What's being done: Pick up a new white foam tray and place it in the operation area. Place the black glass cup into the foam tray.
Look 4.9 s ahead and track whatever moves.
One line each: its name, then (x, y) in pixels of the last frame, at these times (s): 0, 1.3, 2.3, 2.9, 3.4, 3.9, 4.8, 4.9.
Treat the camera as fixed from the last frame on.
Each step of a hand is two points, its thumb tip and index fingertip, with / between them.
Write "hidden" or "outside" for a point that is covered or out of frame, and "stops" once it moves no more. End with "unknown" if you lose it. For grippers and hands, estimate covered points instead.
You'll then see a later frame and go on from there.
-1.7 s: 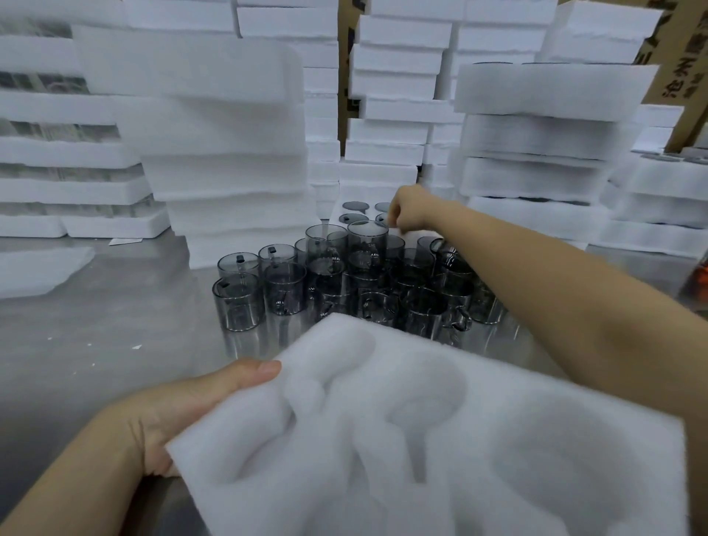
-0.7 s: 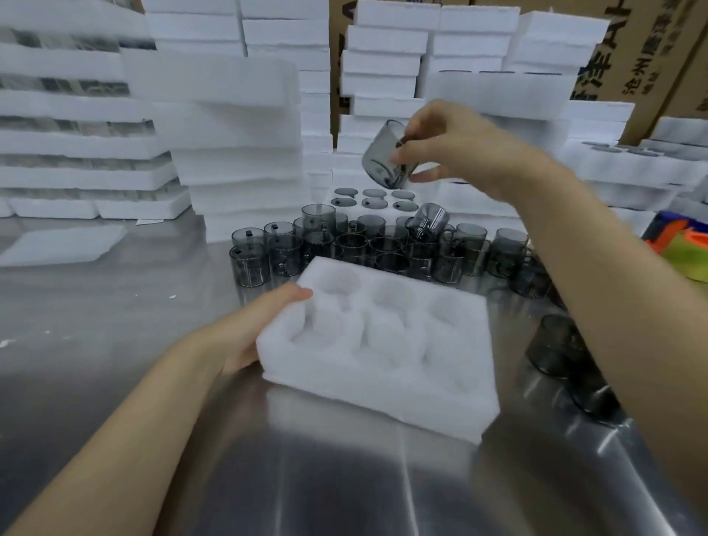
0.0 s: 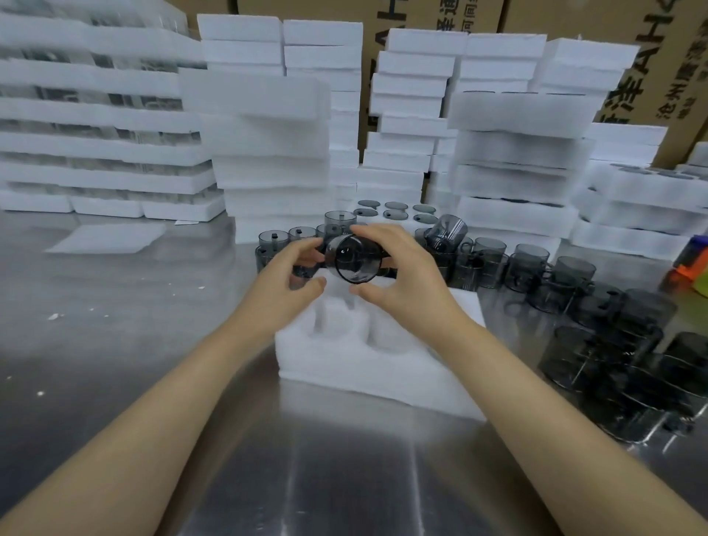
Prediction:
black glass cup: (356, 257) (342, 284) stops
black glass cup: (338, 223) (338, 223) (337, 225) (378, 239) (377, 263) (401, 264) (406, 280) (405, 283)
left hand: (323, 278)/(326, 239) (331, 283)/(336, 255) (331, 281)/(339, 272) (324, 279)/(338, 278) (322, 277)/(336, 270) stops
right hand: (353, 288)/(352, 228) (357, 290)/(351, 290) (337, 227)/(363, 237) (408, 264)/(405, 259) (387, 285)/(402, 287) (404, 263)/(412, 285) (391, 277)/(393, 240) (393, 283)/(389, 243)

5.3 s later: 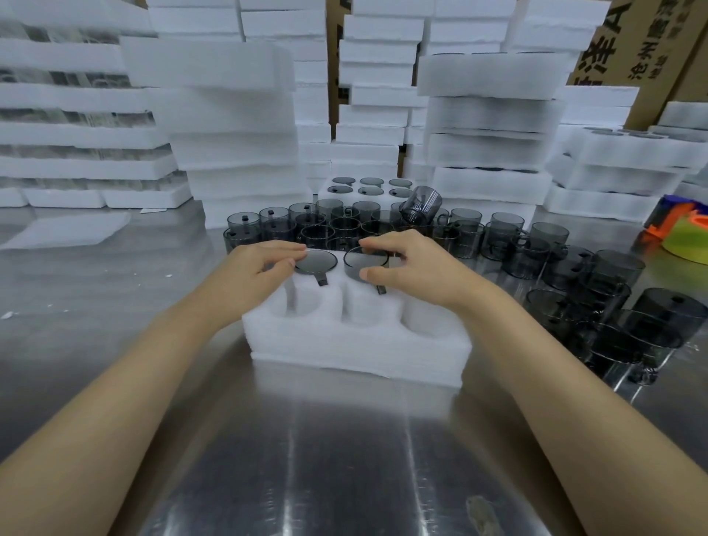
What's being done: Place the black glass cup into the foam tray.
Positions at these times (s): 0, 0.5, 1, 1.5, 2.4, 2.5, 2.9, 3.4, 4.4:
black glass cup: (366, 262) (363, 266) (352, 262) stops
black glass cup: (239, 240) (246, 247) (247, 252) (255, 216) (344, 244) (347, 251) (411, 213) (418, 222) (400, 256)
left hand: (290, 257)/(308, 248) (240, 255)/(243, 224) (252, 261)/(250, 237) (262, 230)/(263, 215) (308, 247)/(322, 253) (296, 246)/(321, 250) (284, 246)/(315, 241) (284, 250)/(313, 247) (253, 225)/(278, 205)
right hand: (361, 272)/(356, 247) (366, 278)/(359, 281) (379, 282)/(398, 257) (375, 271)/(386, 249) (346, 272)/(346, 214) (343, 281)/(335, 217) (398, 204)/(429, 190) (414, 211)/(412, 211) (385, 253)/(385, 222)

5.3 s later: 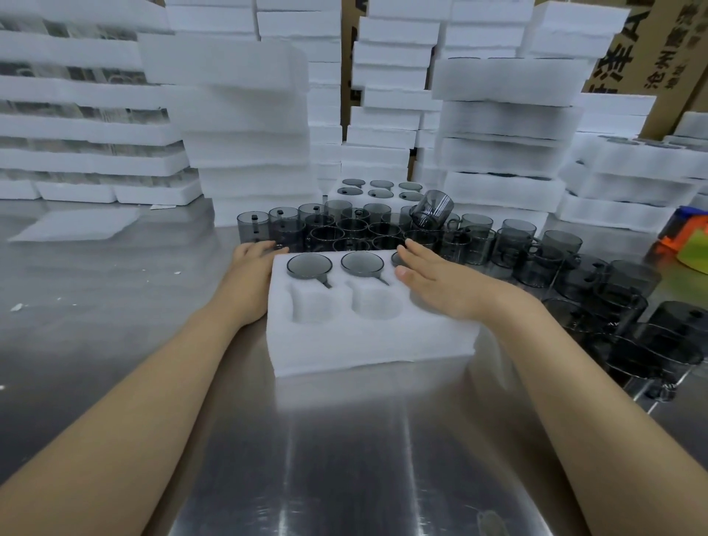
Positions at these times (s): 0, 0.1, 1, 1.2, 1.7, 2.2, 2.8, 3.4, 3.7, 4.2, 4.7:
black glass cup: (269, 249) (267, 249) (258, 230) (315, 243) (311, 284) (307, 289) (309, 297) (310, 299) (308, 301) (308, 306) (311, 307)
left hand: (286, 277)/(289, 250) (282, 269)/(286, 253) (218, 211)/(228, 188) (290, 208)/(296, 192) (299, 251)/(307, 233) (298, 262)/(301, 249) (303, 263)/(291, 277) (301, 266)/(304, 220) (303, 272)/(312, 236) (303, 288)/(322, 248) (311, 297)/(325, 247)
right hand: (397, 269)/(397, 243) (397, 268)/(397, 243) (388, 248)/(380, 217) (339, 271)/(332, 206) (317, 295)/(328, 281) (314, 303)/(318, 282) (316, 307)/(295, 256) (318, 314)/(297, 281) (317, 294)/(293, 277) (312, 309)/(293, 269) (309, 313)/(299, 276)

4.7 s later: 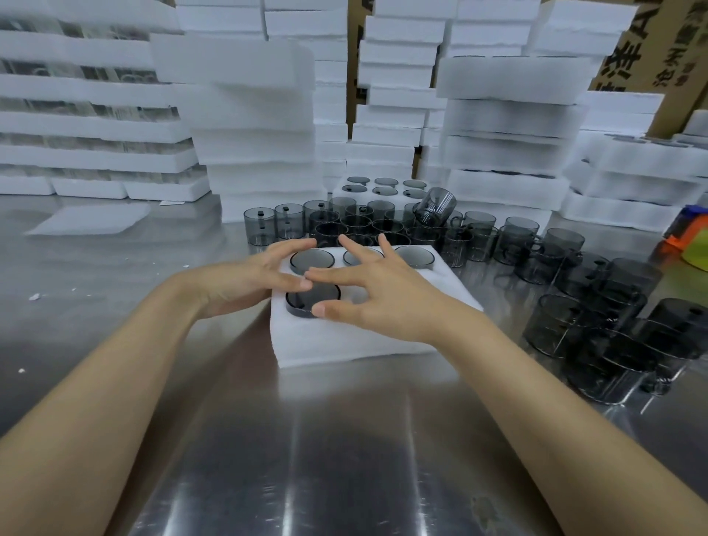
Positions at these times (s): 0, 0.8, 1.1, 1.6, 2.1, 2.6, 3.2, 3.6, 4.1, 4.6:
black glass cup: (455, 248) (453, 247) (467, 234) (359, 225) (364, 223) (386, 252) (381, 280) (375, 280) (378, 288) (370, 295)
left hand: (314, 290)/(328, 242) (304, 309)/(331, 243) (301, 309)/(330, 247) (321, 267)/(335, 252) (337, 273)/(348, 254) (367, 289)/(342, 224) (375, 300)/(368, 254) (372, 301)/(355, 234) (370, 299)/(380, 258) (361, 274)/(367, 288)
right hand: (311, 305)/(303, 269) (447, 261)/(449, 229) (468, 233)/(468, 226) (383, 249)/(371, 248) (379, 246)/(370, 242) (379, 225)/(400, 247) (384, 244)/(409, 273) (374, 236)/(412, 270) (374, 249)/(410, 273) (360, 271)/(391, 287)

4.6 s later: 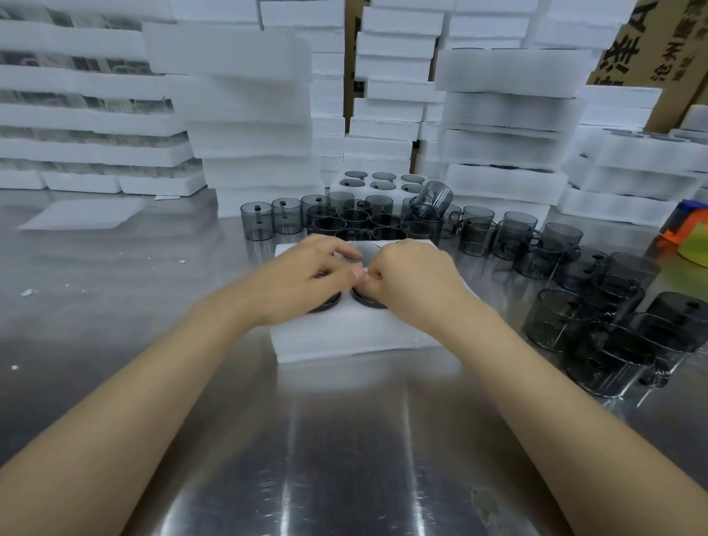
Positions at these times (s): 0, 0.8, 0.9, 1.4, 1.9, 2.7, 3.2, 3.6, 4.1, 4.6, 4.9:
black glass cup: (370, 290) (381, 279) stops
black glass cup: (258, 221) (258, 218) (258, 218) (252, 206) (343, 207) (391, 212) (435, 248) (440, 275) (435, 283) stops
left hand: (360, 269)/(366, 282) (274, 244)/(274, 239) (274, 244)/(273, 244) (262, 227)/(271, 224) (322, 220)/(336, 228) (359, 240)/(345, 199) (330, 216)/(332, 224) (325, 213)/(329, 230) (321, 213)/(326, 233) (298, 204)/(316, 231) (280, 211)/(305, 232)
right hand: (359, 265)/(391, 281) (374, 254)/(384, 289) (372, 256)/(383, 290) (373, 233)/(382, 269) (371, 251)/(376, 176) (369, 221)/(383, 190) (408, 223)/(403, 237) (406, 251)/(399, 260) (399, 267)/(379, 252) (384, 267)/(393, 241) (382, 267)/(390, 246)

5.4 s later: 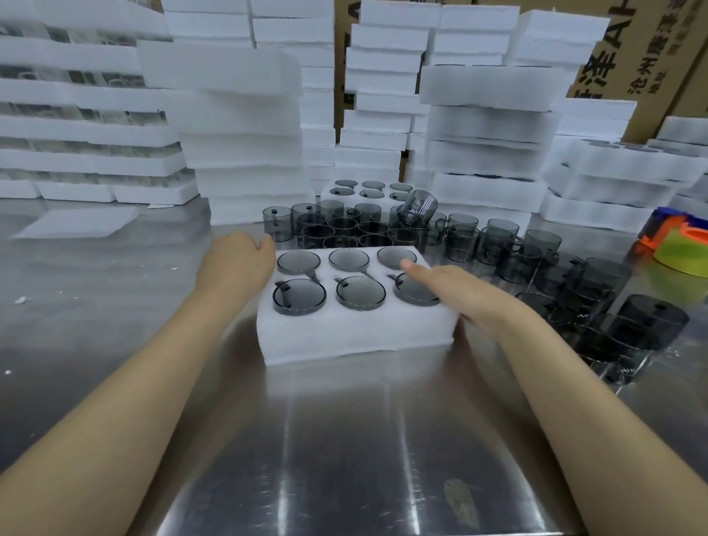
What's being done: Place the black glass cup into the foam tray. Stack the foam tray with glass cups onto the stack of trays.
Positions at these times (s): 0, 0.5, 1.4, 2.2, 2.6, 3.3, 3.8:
white foam tray: (356, 303) (346, 257) (345, 257) (342, 253) (315, 225) (372, 131) (357, 158)
black glass cup: (417, 290) (403, 279) (403, 279) (403, 279) (403, 279) (403, 279) hidden
left hand: (258, 237)/(251, 266) (249, 188)/(249, 209) (248, 197)/(267, 217) (253, 195)/(263, 228) (213, 198)/(251, 205) (252, 220)/(290, 237) (282, 235)/(306, 242)
right hand: (396, 262)/(402, 277) (400, 248)/(402, 213) (381, 292)/(396, 225) (351, 253)/(434, 198) (356, 284)/(372, 211) (400, 164)/(410, 112) (380, 172)/(392, 141)

